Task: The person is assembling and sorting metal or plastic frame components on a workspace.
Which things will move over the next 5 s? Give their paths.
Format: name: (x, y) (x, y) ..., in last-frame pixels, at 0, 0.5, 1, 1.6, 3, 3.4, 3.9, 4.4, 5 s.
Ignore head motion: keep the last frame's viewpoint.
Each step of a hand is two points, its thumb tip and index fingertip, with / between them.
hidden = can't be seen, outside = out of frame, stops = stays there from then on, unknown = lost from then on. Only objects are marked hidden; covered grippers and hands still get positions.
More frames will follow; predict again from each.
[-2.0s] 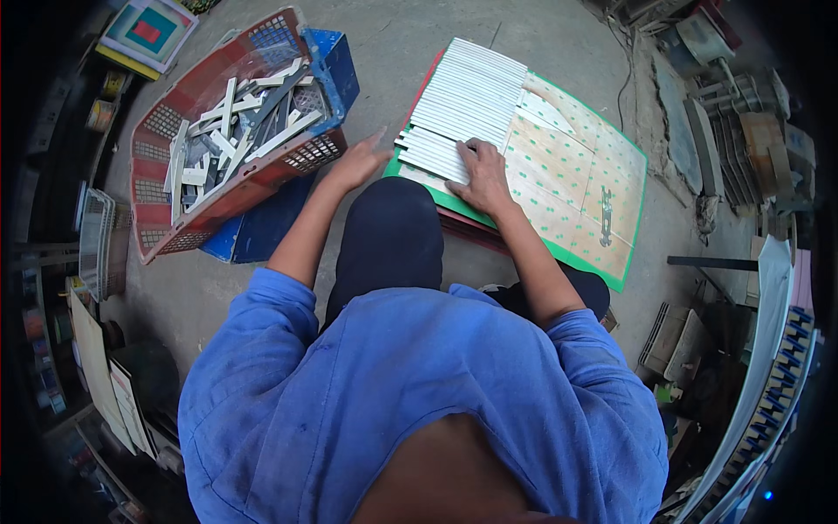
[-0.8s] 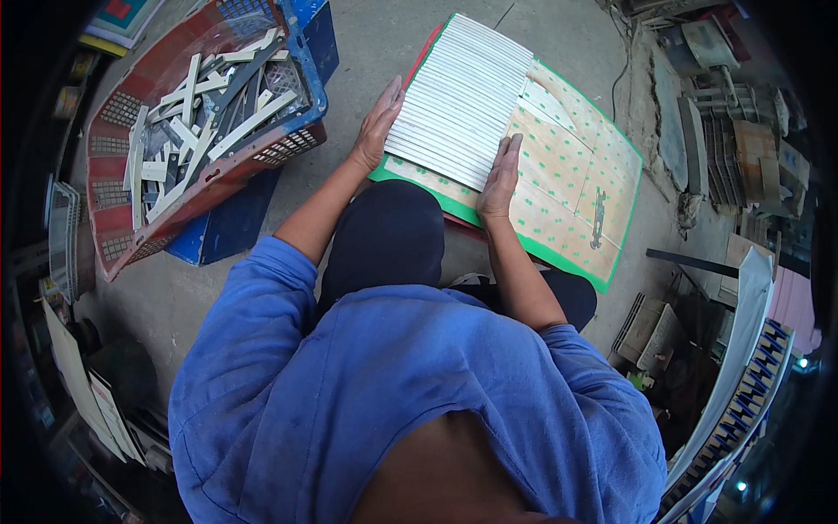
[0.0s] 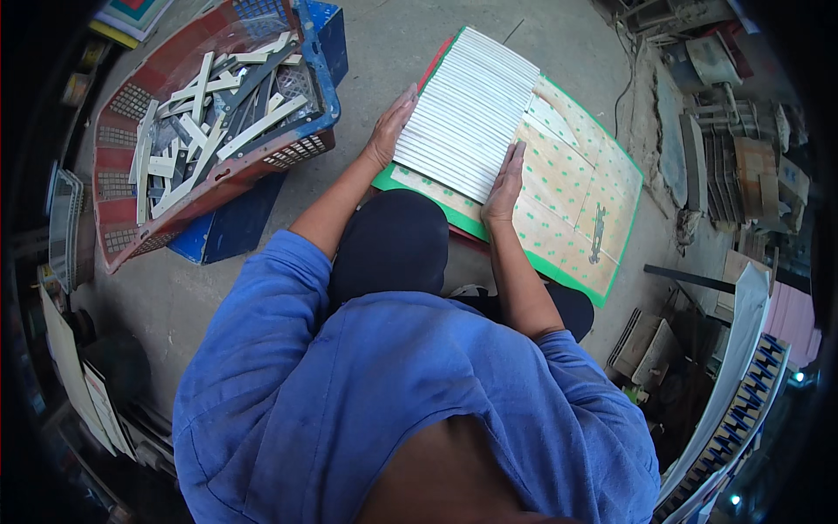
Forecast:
bunch of white and grey strips: (246, 89) (246, 89) (246, 89) (257, 93) (253, 84) (213, 74) (166, 54) outside (589, 195)
left hand: (405, 101)/(413, 87) (414, 115)/(413, 83) (252, 95)/(242, 73) (271, 105)/(248, 78) (269, 86)/(256, 63) (217, 65)/(225, 67) (163, 41)/(176, 49) outside (598, 185)/(592, 169)
right hand: (519, 159)/(522, 145) (531, 160)/(527, 149) (526, 159)/(528, 149) (510, 156)/(524, 146) (493, 164)/(515, 144) (495, 163)/(518, 144) (503, 163)/(521, 146) (538, 197)/(559, 178) (591, 234)/(585, 219)

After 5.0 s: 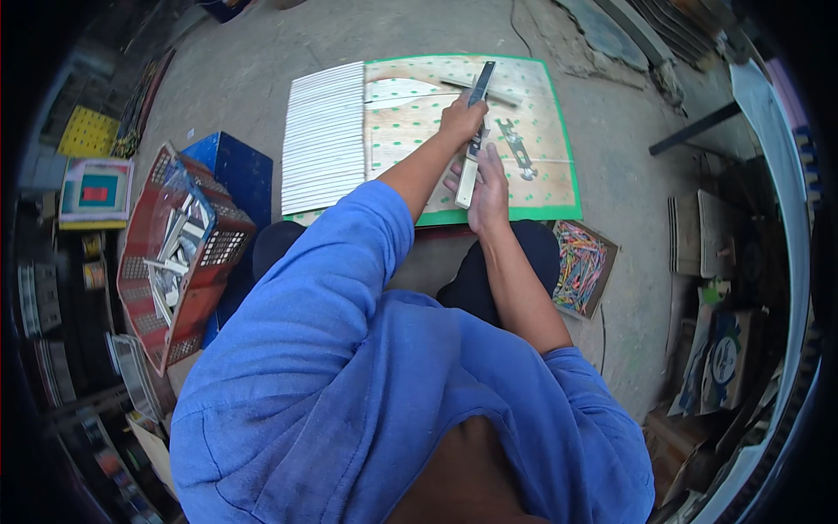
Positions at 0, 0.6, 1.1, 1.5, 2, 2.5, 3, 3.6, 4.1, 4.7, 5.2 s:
bunch of white and grey strips: (475, 121) (498, 127) stops
white strip with grey back: hidden (459, 164) (413, 177) (276, 167) (296, 165) (294, 173) (294, 175) (293, 172) (279, 149) (294, 109) (295, 113)
white strip with grey back: hidden (504, 147) (558, 169) (402, 159) (389, 156) (386, 158) (385, 157) (386, 161) (396, 124) (380, 92) (380, 94)
left hand: (482, 105)/(474, 96) (453, 186)/(445, 153) (397, 192)/(392, 190) (275, 174)/(276, 166) (293, 175)/(294, 162) (290, 181)/(292, 172) (290, 182)/(292, 176) (289, 183)/(292, 172) (277, 158)/(277, 156) (292, 116)/(289, 113) (294, 118)/(295, 112)
right hand: (480, 154)/(486, 145) (494, 188)/(515, 154) (557, 192)/(564, 182) (401, 168)/(408, 149) (388, 162)/(396, 148) (386, 164)/(390, 150) (383, 165)/(384, 150) (385, 164)/(392, 155) (397, 124)/(403, 115) (381, 93)/(387, 91) (380, 95)/(383, 92)

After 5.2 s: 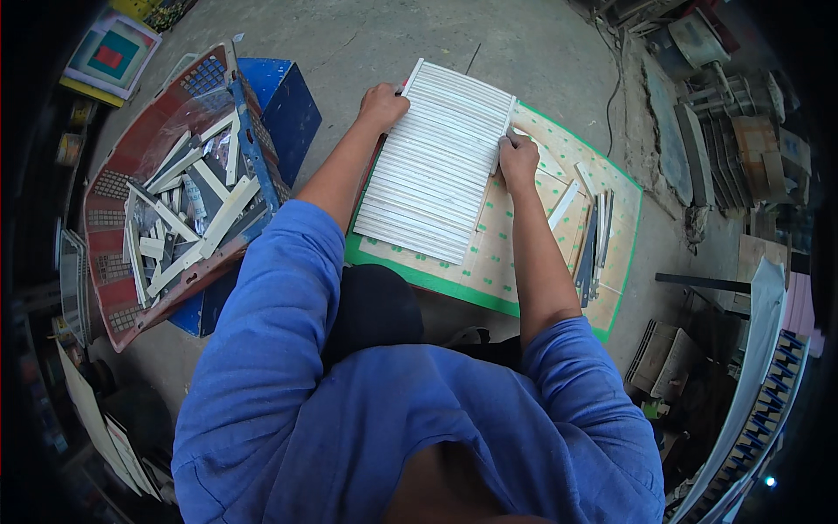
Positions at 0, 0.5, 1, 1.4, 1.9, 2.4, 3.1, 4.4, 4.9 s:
white strip with grey back: (402, 96) (405, 95) (380, 81) (442, 149) (497, 247) (476, 310) (472, 295) (511, 313) (511, 313)
white strip with grey back: (503, 135) (505, 136) (550, 183) (581, 210) (505, 249) (484, 325) (478, 296) (518, 309) (518, 309)
white strip with grey back: (563, 206) (563, 206) (563, 206) (563, 206) (563, 206) (563, 206) (563, 206) (563, 206) (518, 233)
left hand: (400, 102)/(400, 92) (404, 99)/(397, 94) (376, 85)/(374, 85) (417, 132)/(434, 120) (477, 239)/(482, 223) (474, 283)/(488, 279) (463, 281)/(474, 264) (474, 289)/(476, 278) (483, 294)/(486, 282)
right hand: (505, 138)/(505, 134) (504, 136)/(508, 132) (559, 185)/(565, 171) (583, 216)/(589, 201) (500, 255)/(507, 233) (493, 303)/(482, 282) (471, 306)/(490, 280) (533, 238)/(549, 232) (544, 257)/(543, 243)

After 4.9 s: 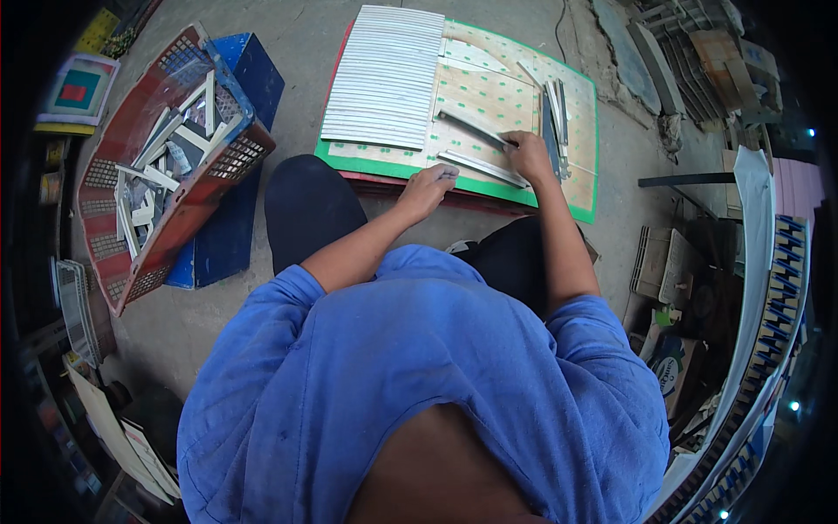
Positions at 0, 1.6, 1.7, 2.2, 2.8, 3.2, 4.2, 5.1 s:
bunch of white and grey strips: (554, 126) (554, 126) (554, 126) (554, 126) (554, 126) (554, 126) (546, 132) (378, 156)
white strip with grey back: (481, 172) (378, 175) (372, 175) (368, 166) hidden hidden hidden hidden
white strip with grey back: (486, 166) (380, 168) (374, 168) (368, 162) hidden hidden hidden hidden
white strip with grey back: (477, 127) (369, 153) (364, 154) (370, 154) hidden hidden hidden hidden
dark grey flat strip: hidden (549, 147) (549, 147) (549, 147) (549, 147) (549, 147) (532, 135) hidden
left hand: (452, 181)/(455, 173) (316, 142)/(311, 127) (318, 145)/(311, 131) (334, 160)/(312, 134) (331, 158)/(316, 127) (326, 157)/(302, 132) (329, 155)/(303, 142) (310, 155)/(302, 147)
right hand: (507, 146)/(504, 134) (419, 181)/(415, 157) (408, 177)/(403, 155) (410, 171)/(445, 143) (408, 167)/(434, 141) (496, 131)/(520, 115) (544, 166)/(555, 166) (431, 175)/(430, 160)

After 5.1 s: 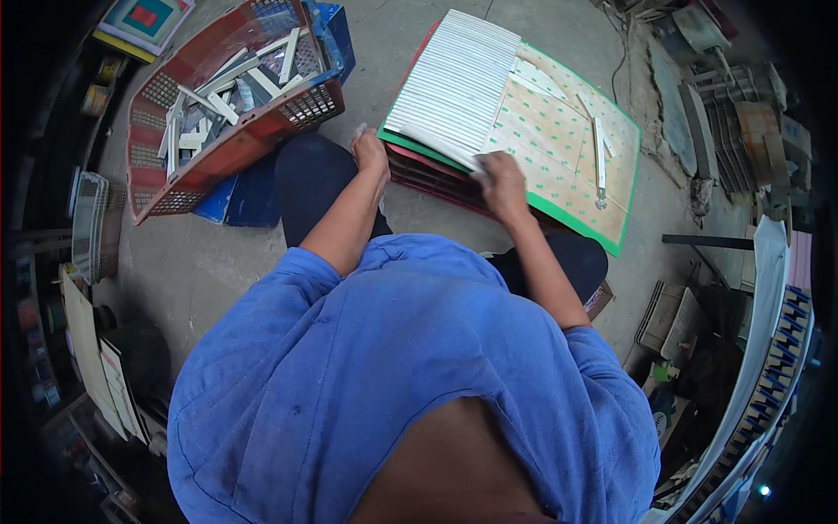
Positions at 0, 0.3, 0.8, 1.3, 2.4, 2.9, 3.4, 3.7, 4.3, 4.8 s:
bunch of white and grey strips: (439, 144) (415, 149) (427, 154) (423, 152) (431, 148) stops
dark grey flat strip: hidden hidden (428, 158) (423, 159) (532, 143) stops
left hand: (374, 128)/(366, 121) (373, 136)/(368, 128) (395, 133)/(377, 121) (384, 135)/(381, 125) (379, 135)/(377, 132) (377, 134)/(375, 130) (379, 141)/(367, 125) (386, 141)/(383, 117) (384, 141)/(382, 116) (381, 138)/(358, 122)
right hand: (482, 174)/(485, 160) (454, 167)/(455, 157) (461, 170)/(470, 157) (465, 174)/(464, 166) (480, 177)/(488, 160) (472, 174)/(479, 157) (463, 178)/(482, 157) (464, 175)/(485, 156) stops

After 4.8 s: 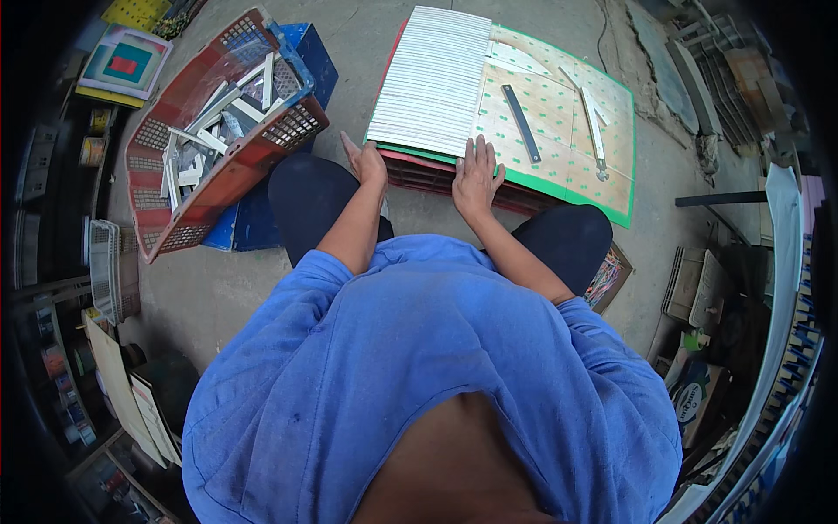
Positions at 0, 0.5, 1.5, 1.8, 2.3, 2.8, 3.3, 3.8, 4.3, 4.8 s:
thin metal pick: hidden hidden hidden hidden (612, 279) (646, 251) (533, 133) (420, 128) stops
left hand: (370, 143)/(346, 132) (383, 147)/(388, 144) (361, 137)/(361, 143) (359, 133)/(357, 141) (354, 133)/(350, 141) (356, 131)/(367, 144) (365, 134)/(388, 147) (372, 134)/(395, 144) (379, 136)/(397, 146) (386, 141)/(395, 145)
right hand: (461, 162)/(471, 141) (459, 163)/(469, 142) (606, 296)/(609, 293) (572, 281)/(579, 272) (611, 280)/(620, 277) (647, 250)/(645, 244) (531, 135)/(530, 133) (419, 132)/(427, 131) (417, 141)/(423, 139) (412, 142)/(418, 138)

